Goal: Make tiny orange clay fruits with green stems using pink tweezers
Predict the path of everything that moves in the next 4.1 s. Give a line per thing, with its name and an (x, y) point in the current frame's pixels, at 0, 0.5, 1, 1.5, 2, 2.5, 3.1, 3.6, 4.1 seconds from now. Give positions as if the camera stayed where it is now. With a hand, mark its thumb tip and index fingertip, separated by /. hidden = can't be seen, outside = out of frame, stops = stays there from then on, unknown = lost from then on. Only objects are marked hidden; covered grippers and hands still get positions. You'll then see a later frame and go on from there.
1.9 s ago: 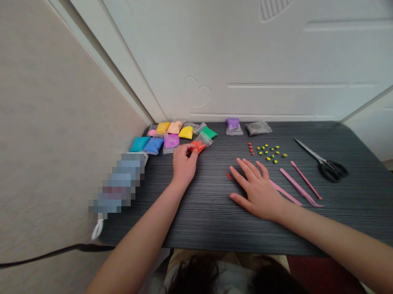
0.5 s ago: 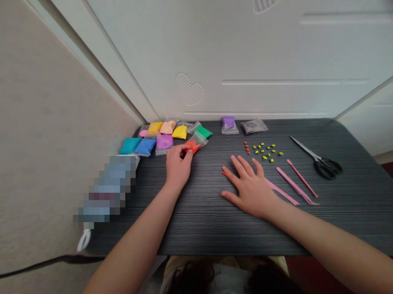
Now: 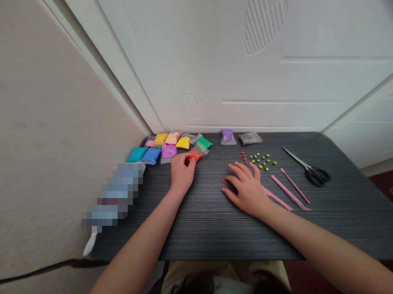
small orange clay piece: (224, 181) (224, 188) (221, 187) (222, 188) hidden hidden (221, 190) (222, 186) hidden
right hand: (226, 190)/(227, 180) (230, 188)/(228, 184) (225, 188)/(226, 187) (225, 200)/(220, 182) (222, 204)/(219, 182) (222, 205)/(220, 181) (224, 188)/(224, 189) (226, 193)/(224, 181) (220, 205)/(218, 184)

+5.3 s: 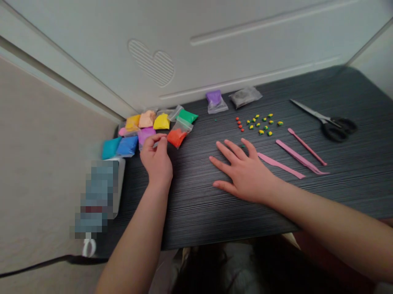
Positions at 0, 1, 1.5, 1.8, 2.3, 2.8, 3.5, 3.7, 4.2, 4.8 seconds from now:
pink plastic clay knife: (281, 166) (281, 166) (281, 166) (281, 166) (281, 166) (269, 160) (233, 164) (231, 167) (228, 168) (228, 168)
small orange clay piece: hidden hidden hidden (216, 154) (216, 157) (218, 164) stops
left hand: (164, 137)/(167, 134) (164, 138)/(163, 133) (165, 138)/(164, 132) (166, 138)/(165, 132) (165, 139)/(166, 133) (175, 144)/(175, 136) (181, 146)/(182, 139) stops
right hand: (216, 187)/(210, 161) (213, 184)/(210, 159) (212, 184)/(209, 158) (216, 167)/(216, 147) (219, 158)/(218, 157) (265, 163)/(264, 151) (236, 173)/(233, 165) (233, 174)/(231, 168) stops

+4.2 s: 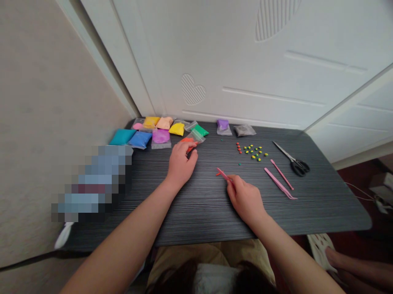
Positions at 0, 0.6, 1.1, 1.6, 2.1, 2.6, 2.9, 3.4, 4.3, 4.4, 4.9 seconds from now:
pink plastic clay knife: (227, 178) (227, 178) (226, 178) (224, 179) (224, 177) (225, 175) (240, 174) (254, 179) (275, 187) stops
small orange clay piece: (219, 174) (219, 174) (219, 174) (219, 174) (219, 174) (219, 174) (219, 174) (219, 174) (221, 161) (221, 157) (233, 151)
left hand: (195, 151)/(197, 146) (195, 151)/(197, 147) (194, 151)/(196, 147) (195, 151)/(196, 147) (195, 151)/(196, 147) (220, 171)/(221, 172) (215, 168)/(214, 168) (212, 165)/(214, 162) (210, 161)/(207, 160) (211, 158)/(212, 156) (233, 157)/(235, 151)
right hand: (230, 184)/(228, 178) (229, 183)/(227, 180) (229, 184)/(227, 181) (228, 185)/(228, 187) (226, 184)/(225, 183) (228, 183)/(226, 176) (241, 180)/(238, 174) (260, 184)/(255, 180) (223, 163)/(222, 163) (225, 158)/(223, 158) (237, 153)/(234, 151)

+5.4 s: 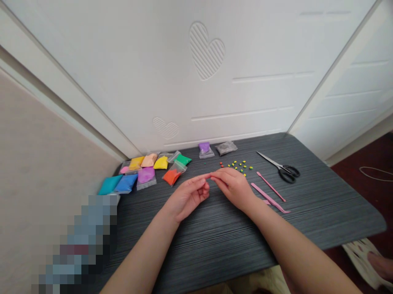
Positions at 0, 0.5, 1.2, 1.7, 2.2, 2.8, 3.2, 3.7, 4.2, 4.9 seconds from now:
small orange clay piece: (211, 175) hidden hidden hidden (233, 162) (234, 161) (234, 161) (234, 161) hidden hidden
left hand: (205, 181)/(210, 174) (196, 179)/(197, 174) (188, 173)/(192, 177) (187, 172)/(191, 177) (192, 177)/(193, 174) (192, 176)/(195, 175) (184, 169)/(183, 184) (189, 174)/(192, 172) (187, 174)/(189, 178) (187, 174)/(189, 170)
right hand: (216, 180)/(210, 176) (217, 175)/(215, 169) (225, 167)/(227, 176) (229, 163)/(228, 170) (232, 161)/(228, 157) (233, 160)/(228, 159) (238, 157)/(238, 169) (232, 161)/(229, 156) (237, 156)/(234, 165) (237, 157)/(235, 165)

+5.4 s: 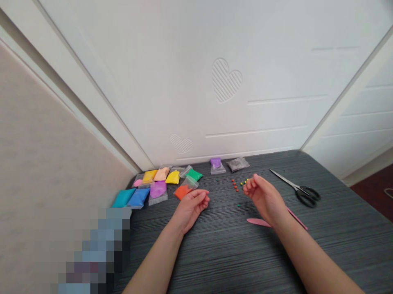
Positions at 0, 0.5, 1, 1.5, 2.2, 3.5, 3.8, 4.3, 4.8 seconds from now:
left hand: (205, 195)/(208, 193) (210, 197)/(213, 197) (212, 197)/(215, 199) (218, 206)/(222, 201) (217, 208)/(219, 199) (206, 196)/(209, 195) stops
right hand: (256, 176)/(255, 187) (257, 176)/(255, 186) (257, 177)/(255, 188) (258, 178)/(256, 187) (240, 189)/(234, 193) (232, 235)/(223, 224) (231, 234)/(223, 224) (230, 238)/(221, 228) (230, 230)/(223, 222)

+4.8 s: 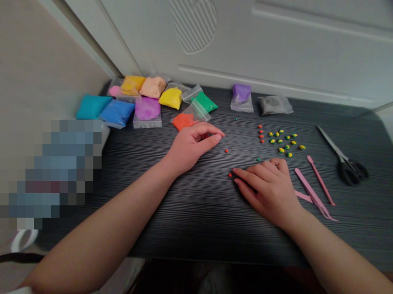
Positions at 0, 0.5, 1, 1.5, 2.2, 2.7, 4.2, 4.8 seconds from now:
bag of orange clay: (188, 118) (188, 118) (188, 118) (188, 118) (188, 118) (188, 118) (223, 134) (225, 134)
small orange clay piece: (227, 151) (227, 151) (226, 151) (229, 156) (232, 163) stops
left hand: (221, 137)/(224, 137) (222, 137)/(225, 138) (226, 152)/(229, 147) (230, 156)/(230, 154) (228, 165)/(236, 162) (230, 164)/(234, 164) (219, 143)/(227, 120) (222, 147)/(227, 122)
right hand: (239, 183)/(233, 172) (233, 182)/(227, 174) (234, 182)/(229, 174) (246, 175)/(240, 167) (277, 156)/(271, 151) (275, 156)/(268, 153) (260, 152)/(253, 147) (240, 142)/(233, 145)

